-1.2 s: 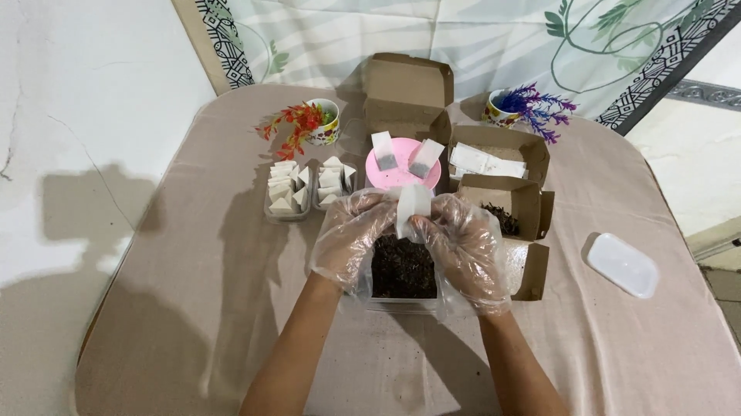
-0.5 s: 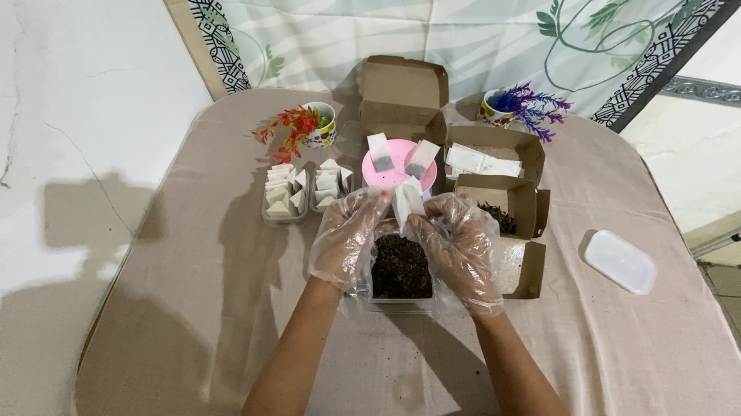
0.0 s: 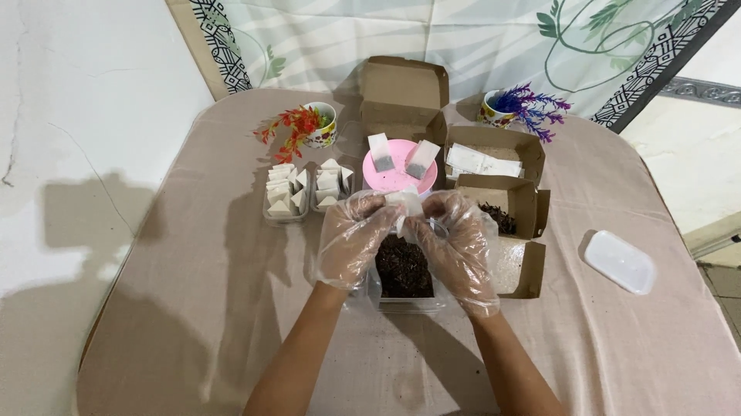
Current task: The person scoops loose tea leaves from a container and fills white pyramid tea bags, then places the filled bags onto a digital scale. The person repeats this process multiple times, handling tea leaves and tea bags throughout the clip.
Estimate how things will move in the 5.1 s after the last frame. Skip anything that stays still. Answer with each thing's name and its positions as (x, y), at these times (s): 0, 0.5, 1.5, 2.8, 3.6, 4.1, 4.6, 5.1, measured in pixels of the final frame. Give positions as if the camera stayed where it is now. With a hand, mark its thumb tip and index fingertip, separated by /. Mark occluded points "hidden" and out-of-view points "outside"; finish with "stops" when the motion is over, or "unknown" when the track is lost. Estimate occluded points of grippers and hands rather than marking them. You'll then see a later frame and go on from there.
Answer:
empty white tea bag: (404, 208) (411, 223) (412, 222) (417, 210) stops
left hand: (401, 214)/(397, 211) (404, 210)/(408, 216) (405, 233)/(415, 228) (406, 221)/(413, 207) (414, 223)/(410, 213) (405, 221)/(406, 218) (402, 227)/(410, 218) (402, 230)/(410, 220)
right hand: (410, 218)/(427, 209) (418, 213)/(416, 210) (431, 211)/(429, 209) (422, 216)/(415, 205) (425, 218)/(417, 211) (416, 223)/(414, 210) (427, 220)/(415, 209) (437, 222)/(419, 213)

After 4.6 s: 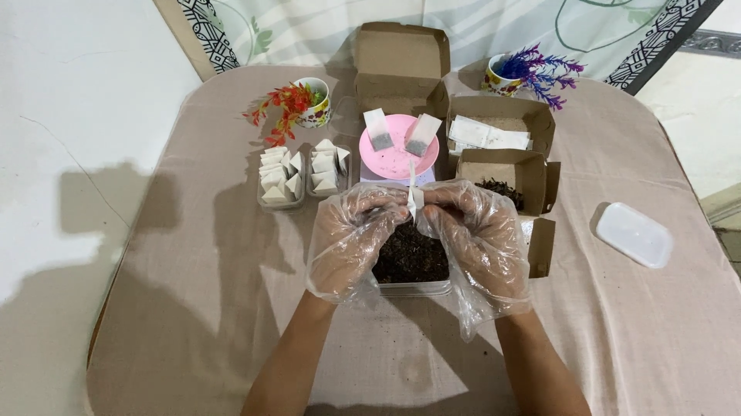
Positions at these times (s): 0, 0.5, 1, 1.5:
right hand: (426, 206)/(413, 193) (437, 208)/(417, 198) (407, 211)/(412, 197) (417, 210)/(411, 196)

